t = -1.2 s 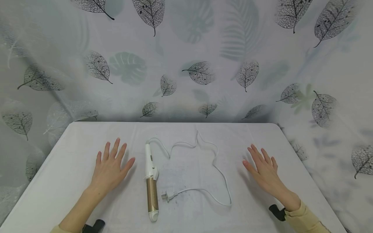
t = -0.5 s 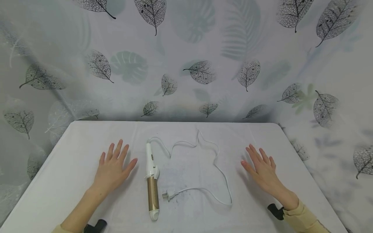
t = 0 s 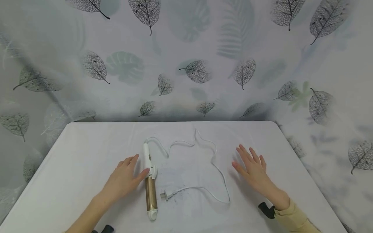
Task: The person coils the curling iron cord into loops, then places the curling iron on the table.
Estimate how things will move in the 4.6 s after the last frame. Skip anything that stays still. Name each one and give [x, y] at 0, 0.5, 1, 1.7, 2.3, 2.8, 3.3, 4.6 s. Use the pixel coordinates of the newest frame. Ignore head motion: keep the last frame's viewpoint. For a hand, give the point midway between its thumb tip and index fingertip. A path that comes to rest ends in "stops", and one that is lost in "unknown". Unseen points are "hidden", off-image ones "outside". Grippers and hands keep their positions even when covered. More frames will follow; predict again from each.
white and gold curling iron with cord: [150, 175] [149, 175] [150, 175] [149, 171] [154, 169] [159, 165] [166, 168] [170, 182]
left hand: [144, 162] [152, 174] [153, 177] [155, 170] [160, 165] [164, 165] [170, 170] [177, 184]
right hand: [237, 156] [225, 157] [215, 157] [210, 156] [202, 164] [201, 161] [197, 169] [200, 167]

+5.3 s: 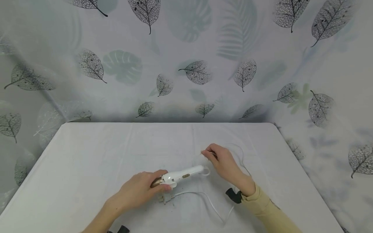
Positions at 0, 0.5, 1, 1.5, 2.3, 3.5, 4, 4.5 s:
white and gold curling iron with cord: [166, 179] [163, 169] [160, 164] [158, 160] [159, 162] [168, 180] [170, 187] [171, 187]
left hand: [172, 183] [169, 171] [166, 165] [163, 162] [164, 163] [175, 183] [179, 191] [179, 192]
right hand: [205, 156] [206, 160] [206, 162] [203, 166] [204, 168] [207, 165] [207, 162] [210, 162]

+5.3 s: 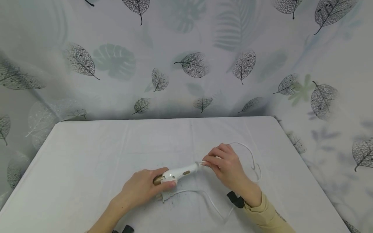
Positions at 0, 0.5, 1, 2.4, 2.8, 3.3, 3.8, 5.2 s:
white and gold curling iron with cord: [167, 177] [161, 169] [156, 164] [152, 157] [154, 160] [162, 167] [166, 176] [170, 185]
left hand: [174, 179] [169, 171] [164, 163] [159, 156] [162, 158] [168, 168] [173, 177] [177, 191]
right hand: [205, 162] [200, 164] [206, 158] [199, 170] [202, 170] [205, 167] [208, 165] [212, 155]

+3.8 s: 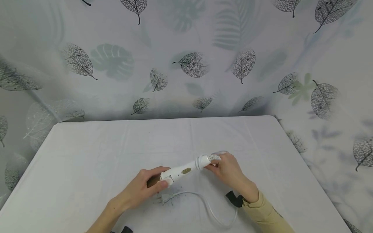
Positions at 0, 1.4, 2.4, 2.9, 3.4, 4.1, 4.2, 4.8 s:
white and gold curling iron with cord: [165, 177] [169, 186] [168, 183] [165, 177] [160, 169] [150, 159] stops
left hand: [172, 178] [176, 192] [174, 191] [173, 182] [168, 173] [158, 159] stops
right hand: [207, 165] [212, 156] [203, 165] [202, 166] [200, 165] [206, 158] stops

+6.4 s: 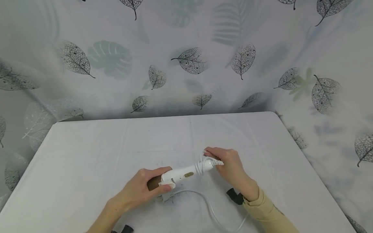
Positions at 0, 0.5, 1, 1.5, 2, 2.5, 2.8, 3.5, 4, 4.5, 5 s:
white and gold curling iron with cord: [166, 177] [171, 186] [171, 187] [171, 186] [170, 184] [171, 183] [167, 178] [161, 169] [155, 162] [152, 160] [151, 159]
left hand: [175, 180] [179, 191] [177, 195] [177, 192] [177, 190] [176, 189] [174, 183] [168, 175] [163, 164] [160, 161] [160, 159]
right hand: [207, 153] [205, 154] [205, 157] [204, 161] [203, 161] [200, 164] [200, 165] [199, 164] [202, 160] [200, 162] [199, 165]

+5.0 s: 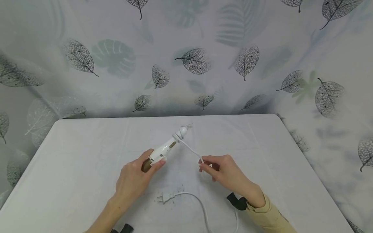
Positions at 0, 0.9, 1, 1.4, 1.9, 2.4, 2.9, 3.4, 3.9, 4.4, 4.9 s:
white and gold curling iron with cord: [153, 159] [163, 167] [165, 169] [172, 177] [170, 177] [171, 183] [174, 189] [174, 190] [173, 186] [172, 183] [170, 180]
left hand: [162, 159] [171, 168] [173, 169] [178, 176] [178, 178] [180, 185] [182, 196] [180, 198] [178, 194] [176, 190] [174, 187]
right hand: [201, 166] [199, 172] [199, 174] [204, 171] [208, 158] [206, 157] [207, 161] [207, 163] [205, 162] [204, 162] [202, 164]

